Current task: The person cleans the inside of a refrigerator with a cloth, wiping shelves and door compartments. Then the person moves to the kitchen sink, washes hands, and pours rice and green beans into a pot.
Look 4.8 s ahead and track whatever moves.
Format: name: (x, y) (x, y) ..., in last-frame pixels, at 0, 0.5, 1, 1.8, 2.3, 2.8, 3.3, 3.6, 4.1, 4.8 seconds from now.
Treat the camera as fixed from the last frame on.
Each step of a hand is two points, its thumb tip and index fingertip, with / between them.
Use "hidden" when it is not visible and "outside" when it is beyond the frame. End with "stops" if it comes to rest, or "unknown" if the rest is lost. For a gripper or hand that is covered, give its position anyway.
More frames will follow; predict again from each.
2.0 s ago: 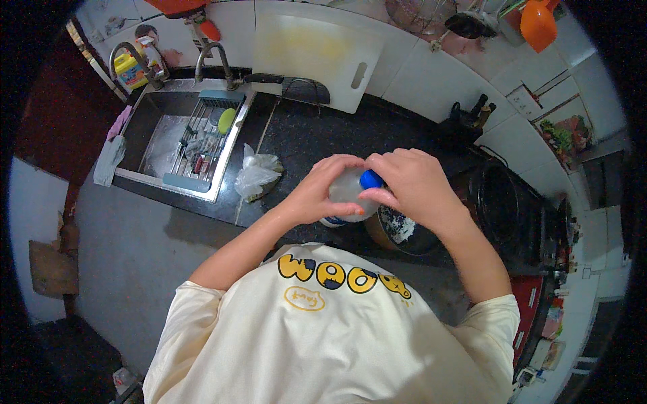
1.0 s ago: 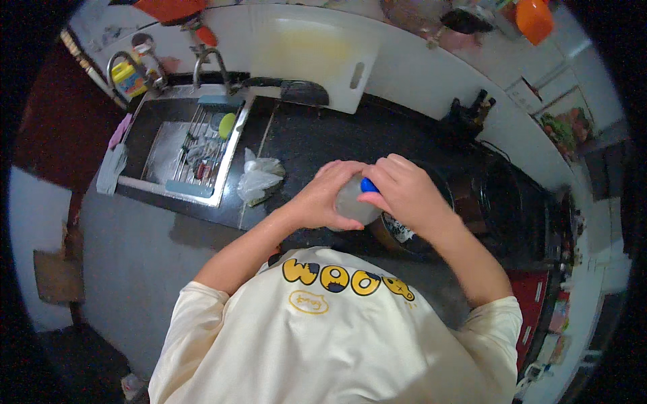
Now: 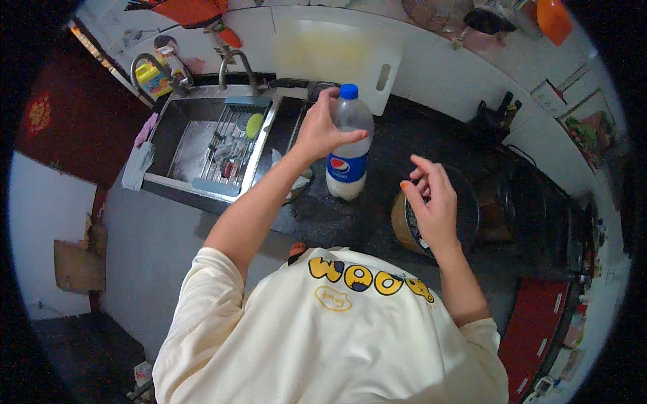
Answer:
Pepsi bottle containing rice: (348, 147) (329, 118) stops
blue bottle cap: (349, 92) (330, 75) stops
clear plastic bag of mung beans: (296, 183) (296, 183) (311, 190) (361, 211) (350, 204) (362, 220) (348, 206) (343, 216) (337, 215) (345, 210)
left hand: (366, 137)/(339, 91) (310, 118)/(288, 91) (319, 194)/(310, 173) (346, 213)/(352, 190) (339, 204)/(345, 200) (345, 219)/(356, 202) (342, 212)/(345, 199) (335, 220)/(329, 208) (329, 216)/(332, 203) (333, 208)/(329, 202)
right hand: (403, 186)/(414, 160) (364, 206)/(368, 193) (330, 204)/(335, 186) (375, 191)/(351, 199) (356, 210)/(345, 189) (362, 201)/(350, 216) (358, 215)/(350, 197) (353, 217)/(351, 213) (338, 217)/(343, 217) (347, 217)/(348, 200)

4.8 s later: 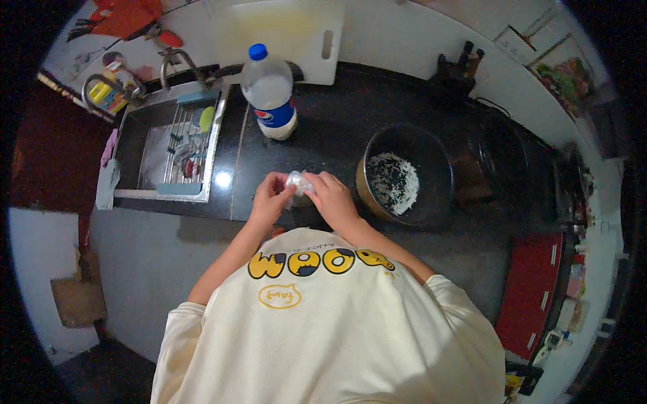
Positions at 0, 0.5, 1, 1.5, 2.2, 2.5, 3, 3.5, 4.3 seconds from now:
clear plastic bag of mung beans: (298, 188) (297, 189) (292, 186) (302, 183) (285, 189) (289, 177) (299, 167) (282, 147) (282, 174)
left hand: (294, 188)/(288, 182) (294, 196)/(289, 179) (290, 192)/(289, 174) (299, 191)/(293, 171) (277, 173)/(274, 164) (263, 158)/(263, 153) (300, 175)/(296, 148) (229, 131)/(234, 127) (257, 169)/(263, 162)
right hand: (309, 194)/(306, 177) (304, 192)/(305, 187) (295, 188)/(295, 173) (305, 182)/(298, 160) (327, 158)/(321, 138) (309, 171)/(313, 162) (313, 142)/(323, 133) (357, 145)/(360, 139) (307, 158)/(302, 155)

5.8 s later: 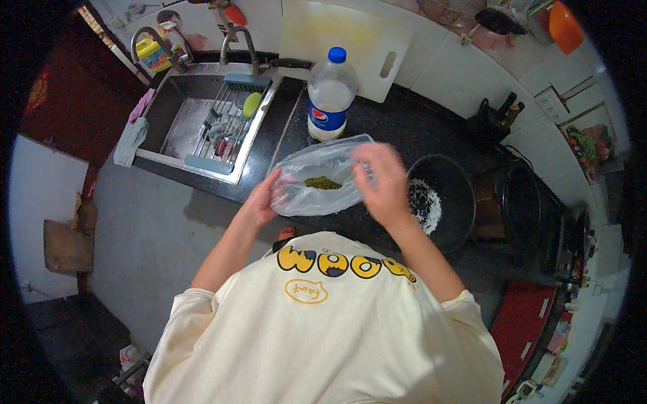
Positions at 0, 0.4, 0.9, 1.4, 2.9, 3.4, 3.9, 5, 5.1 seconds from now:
clear plastic bag of mung beans: (320, 179) (317, 182) (325, 183) (328, 193) (328, 182) (331, 189) (329, 189) (435, 196) (435, 196)
handful of green mung beans: hidden hidden hidden hidden hidden hidden (348, 192) (448, 219) (450, 219)
left hand: (278, 170)/(292, 177) (267, 169)/(269, 171) (315, 216)/(312, 204) (310, 226)/(310, 210) (313, 201)/(321, 171) (307, 201)/(317, 173) (305, 191)/(311, 164) (390, 195)/(393, 176) (410, 197)/(415, 176)
right hand: (355, 175)/(357, 160) (337, 192)/(330, 160) (341, 175)/(355, 154) (364, 163)/(368, 153) (328, 193)/(333, 179) (326, 177)/(327, 180) (355, 164)/(349, 174) (471, 190)/(440, 179) (472, 188)/(441, 178)

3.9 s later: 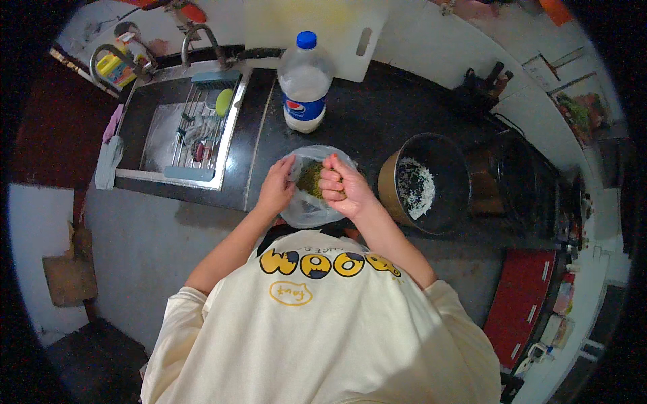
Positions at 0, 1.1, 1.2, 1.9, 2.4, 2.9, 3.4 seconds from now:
clear plastic bag of mung beans: (314, 186) (429, 191) stops
handful of green mung beans: (335, 184) (442, 198) (445, 198) (443, 200) (440, 206) (445, 202) (445, 202)
left hand: (290, 185)/(293, 157) (380, 182)/(380, 162) (401, 182)/(404, 159) (430, 191)/(438, 168) (437, 200)/(448, 178) (429, 195)/(438, 178) (429, 196)/(438, 183)
right hand: (338, 154)/(334, 164) (464, 165)/(430, 158) (465, 163)/(431, 157) (462, 165)/(427, 162) (451, 169)/(425, 167) (468, 168)/(435, 158) (471, 170)/(441, 155)

